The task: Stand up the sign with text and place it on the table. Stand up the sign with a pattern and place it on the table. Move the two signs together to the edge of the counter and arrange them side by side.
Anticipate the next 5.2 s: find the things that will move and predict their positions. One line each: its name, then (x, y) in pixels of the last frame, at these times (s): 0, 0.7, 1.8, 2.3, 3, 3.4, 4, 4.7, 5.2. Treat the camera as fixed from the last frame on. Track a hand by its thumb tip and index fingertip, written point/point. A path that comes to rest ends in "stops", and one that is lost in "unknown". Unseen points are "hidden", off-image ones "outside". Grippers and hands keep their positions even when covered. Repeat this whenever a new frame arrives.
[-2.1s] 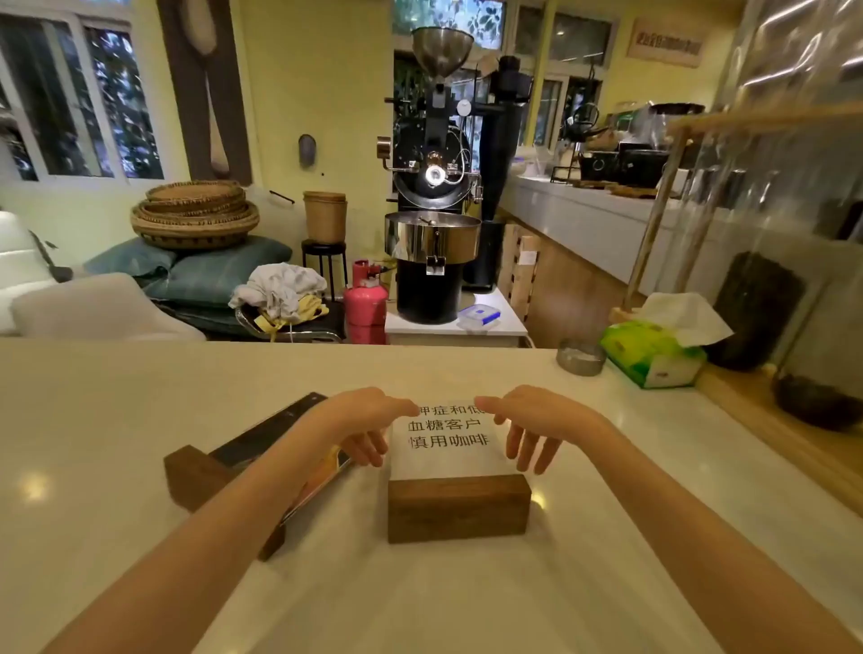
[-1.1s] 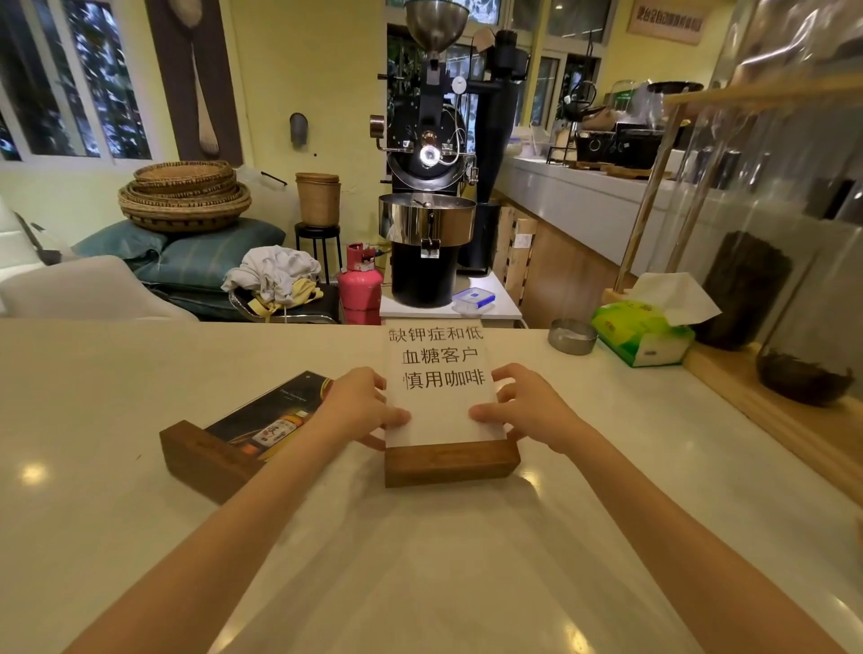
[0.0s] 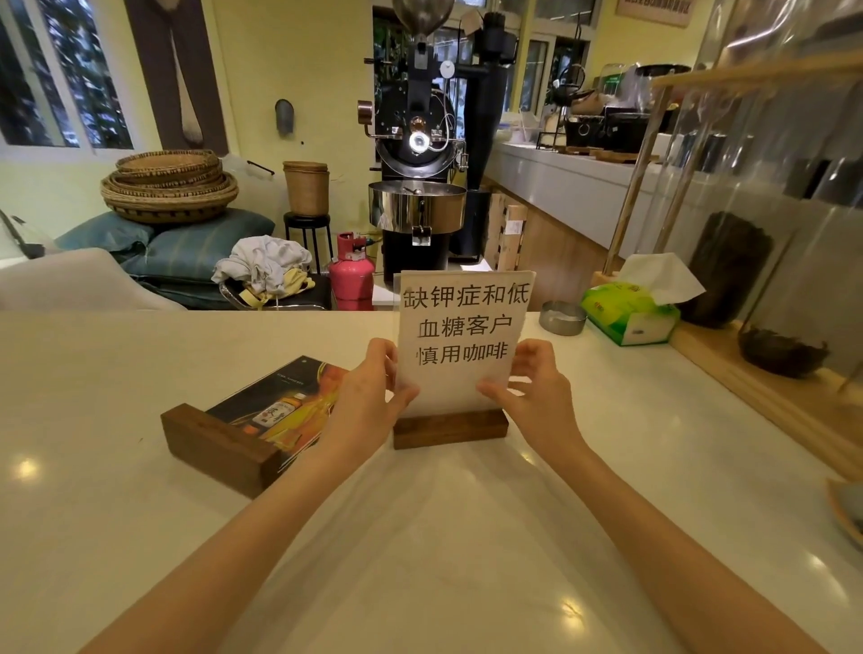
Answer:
white text sign with wooden base: (458, 359) (456, 357) (456, 357) (456, 357) (456, 357) (460, 360) (515, 357) (690, 363) (768, 371)
colorful patterned sign with wooden base: (264, 422) (264, 422) (290, 358) (306, 365) (310, 371) (315, 367) (370, 346) (554, 316) (638, 313)
left hand: (416, 382)/(401, 353) (267, 362)/(272, 360) (261, 367)/(260, 337) (280, 376)/(275, 347) (353, 423)/(274, 340) (335, 417)/(269, 332) (385, 393)/(328, 314) (555, 361)/(508, 291) (636, 357)/(591, 290)
right hand: (478, 377)/(510, 349) (311, 430)/(320, 434) (316, 397)/(332, 376) (339, 411)/(354, 385) (500, 369)/(526, 347) (487, 380)/(488, 349) (543, 385)/(542, 352) (715, 396)/(717, 368) (797, 408)/(803, 385)

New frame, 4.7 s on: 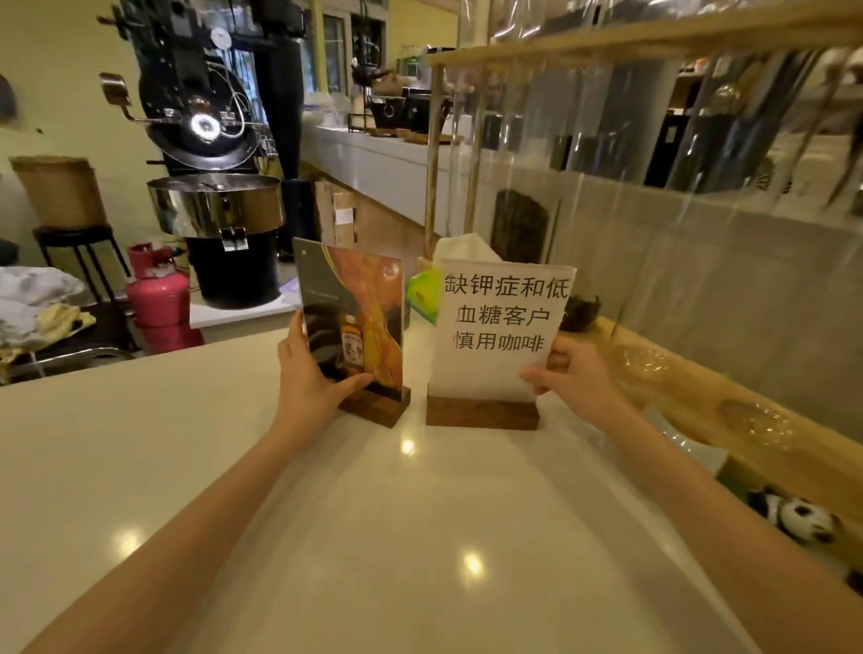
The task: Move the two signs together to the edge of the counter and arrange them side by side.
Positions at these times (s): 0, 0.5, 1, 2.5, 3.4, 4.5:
white text sign with wooden base: (496, 347) (559, 337) (596, 335) (598, 345) stops
colorful patterned sign with wooden base: (355, 329) (442, 306) (492, 296) (517, 290) (520, 287) (526, 283)
left hand: (373, 375)/(305, 305) (453, 348)/(399, 286) (495, 343)/(451, 273) (509, 349)/(500, 348) (511, 350)/(502, 332) (522, 358)/(516, 343)
right hand: (522, 374)/(520, 345) (584, 367)/(585, 344) (616, 367)/(624, 349) (546, 236)/(556, 235) (537, 238)/(541, 241) (548, 245)/(562, 248)

